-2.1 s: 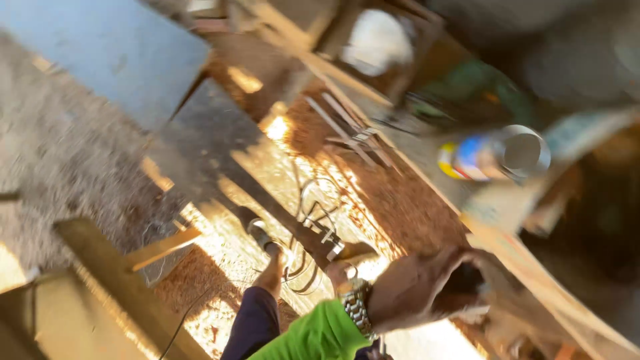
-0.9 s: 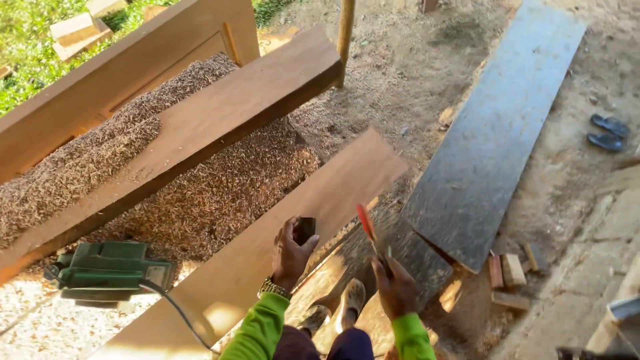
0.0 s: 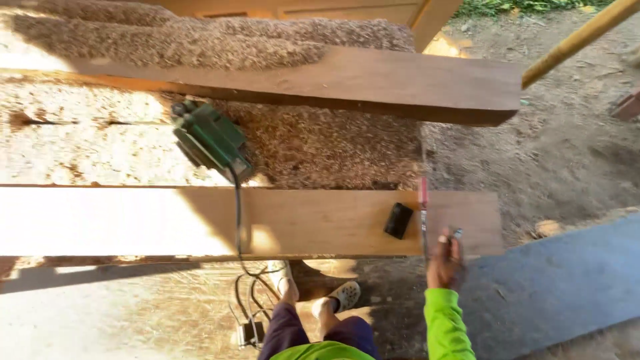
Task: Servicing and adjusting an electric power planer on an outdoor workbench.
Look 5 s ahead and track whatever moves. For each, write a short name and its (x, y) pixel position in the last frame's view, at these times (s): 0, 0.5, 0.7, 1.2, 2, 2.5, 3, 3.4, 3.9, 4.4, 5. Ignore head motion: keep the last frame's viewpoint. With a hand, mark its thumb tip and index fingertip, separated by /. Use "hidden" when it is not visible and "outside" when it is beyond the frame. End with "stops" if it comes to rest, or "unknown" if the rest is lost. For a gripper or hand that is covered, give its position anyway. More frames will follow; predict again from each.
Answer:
green electric planer: (212, 140) (212, 140) (212, 140) (207, 133) (210, 217) (232, 213) (243, 237) (252, 255) (255, 236) (258, 233) (264, 230)
metal T-handle socket wrench: (452, 236) (378, 249) (333, 238) (342, 230) (358, 218) (320, 231) (305, 244) (301, 238) (304, 237) (303, 226) (294, 208)
right hand: (444, 238)/(444, 233) (383, 252)/(391, 238) (342, 245)/(342, 228) unknown

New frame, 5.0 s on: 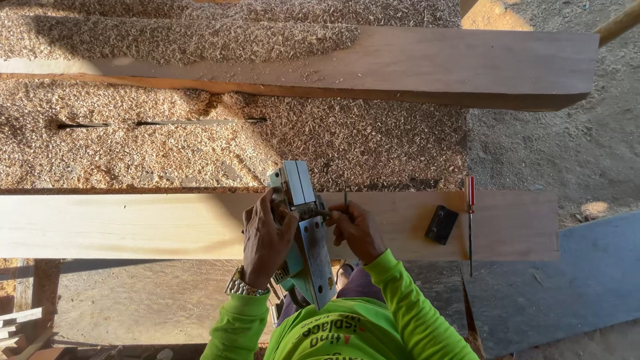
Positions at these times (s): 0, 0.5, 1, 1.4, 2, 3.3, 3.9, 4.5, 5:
green electric planer: (303, 235) (299, 236) (292, 239) (292, 239) (298, 234) (302, 248) (303, 249) (302, 244) (299, 244)
metal T-handle socket wrench: (334, 213) (332, 210) (330, 208) (330, 211) (332, 211) hidden hidden (329, 189) (338, 204)
left hand: (294, 215)/(269, 189) (266, 251)/(238, 220) (292, 313)/(280, 298) (282, 278)/(270, 275) (294, 214)/(268, 180) (346, 187)/(296, 146) (333, 187)/(309, 169) (317, 186)/(322, 162) (325, 205)/(333, 200)
right hand: (335, 213)/(330, 211) (333, 209)/(328, 208) (330, 207)/(324, 207) (330, 209)/(324, 207) (333, 210)/(328, 209) (324, 205)/(330, 207) (321, 207)/(324, 204) (324, 206)/(336, 189) (346, 210)/(341, 195)

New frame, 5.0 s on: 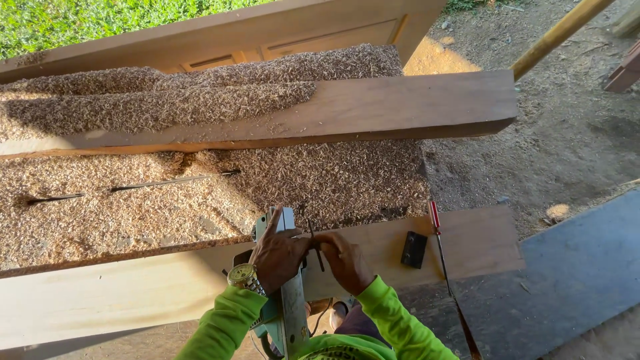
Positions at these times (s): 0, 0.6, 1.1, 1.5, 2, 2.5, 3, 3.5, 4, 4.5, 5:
left hand: (303, 248)/(310, 242) (303, 257)/(308, 247) (302, 261)/(307, 246) (300, 256)/(309, 245) (305, 261)/(311, 247) (305, 262)/(315, 245) (306, 263)/(311, 251) (306, 265)/(307, 253) (308, 263)/(312, 253) stops

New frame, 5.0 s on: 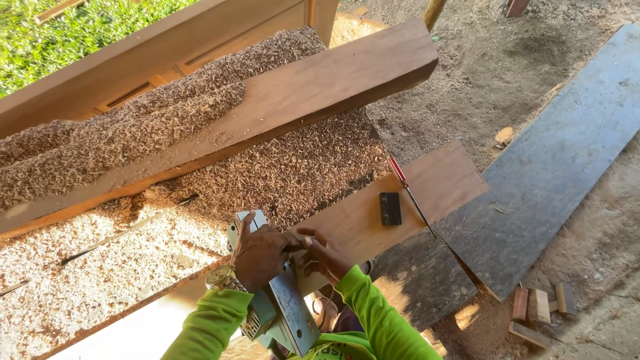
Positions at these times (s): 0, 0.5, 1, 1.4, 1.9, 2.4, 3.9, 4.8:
green electric planer: (273, 290) (275, 288) (276, 286) (277, 289) (282, 289) (282, 289) (271, 285) (275, 266)
metal T-handle socket wrench: (296, 246) (299, 243) (297, 242) (294, 245) (369, 220) (352, 230) hidden hidden
left hand: (293, 253)/(294, 241) (295, 254)/(298, 242) (295, 254)/(296, 241) (285, 243)/(281, 240) (332, 229)/(332, 222) (306, 227)/(301, 212) (290, 225)/(240, 195) (280, 228)/(265, 205)
right hand: (307, 240)/(299, 231) (310, 240)/(299, 232) (310, 238)/(298, 232) (307, 244)/(301, 241) (380, 223)/(375, 221) (362, 233)/(356, 231) (282, 248)/(282, 246) (278, 247)/(279, 246)

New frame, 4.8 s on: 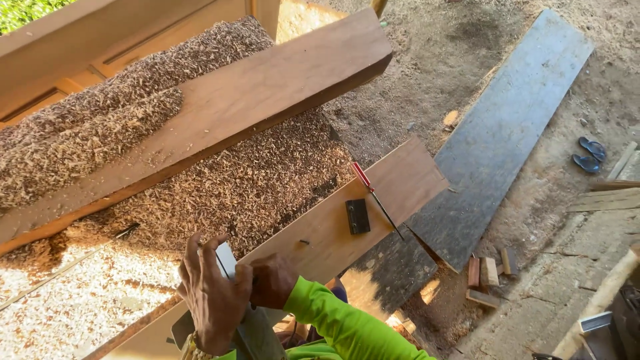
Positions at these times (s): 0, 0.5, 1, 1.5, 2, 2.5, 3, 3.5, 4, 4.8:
green electric planer: (238, 315) (236, 305) (232, 301) (224, 282) (241, 323) (241, 333) (242, 331) (243, 337) (245, 334) (248, 332)
metal T-handle socket wrench: hidden hidden hidden (250, 276) (258, 286) (254, 277) (262, 283) (264, 284) (263, 281) (265, 278)
left hand: (240, 264)/(219, 238) (225, 263)/(215, 244) (244, 279)/(251, 266) (249, 291)/(242, 277) (253, 293)/(249, 275) (255, 293)/(254, 279) (258, 294)/(251, 279) (260, 299)/(254, 285) (255, 296)/(258, 281) (260, 297)/(260, 282)
right hand: (240, 282)/(242, 281) (239, 290)/(241, 265) (265, 293)/(250, 262) (267, 273)/(258, 268) (265, 275)/(248, 286) (271, 272)/(257, 280) (271, 272)/(252, 283) (272, 274)/(253, 287) (276, 274)/(256, 285) (278, 274)/(263, 287)

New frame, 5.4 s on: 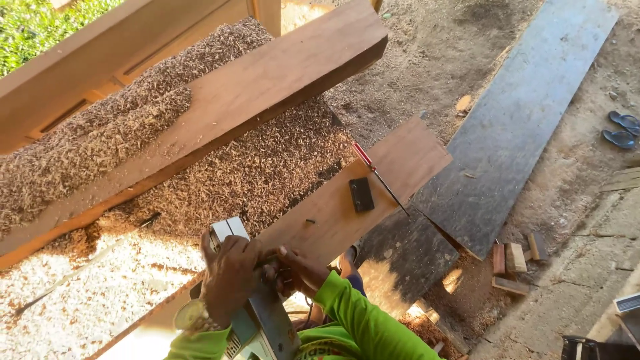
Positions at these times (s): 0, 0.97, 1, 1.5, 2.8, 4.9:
green electric planer: (252, 298) (258, 300) (258, 302) (259, 302) (256, 300) (273, 226)
metal T-handle socket wrench: (270, 260) (287, 248) (288, 249) (288, 247) (295, 250) (260, 268)
left hand: (264, 267)/(265, 252) (265, 265)/(263, 251) (264, 265)/(263, 251) (266, 263)/(263, 256) (252, 251)/(246, 250) (257, 311)/(254, 304)
right hand: (284, 248)/(266, 261) (284, 245)/(265, 254) (284, 245)/(266, 254) (284, 245)/(270, 257) (284, 250)/(278, 240) unknown

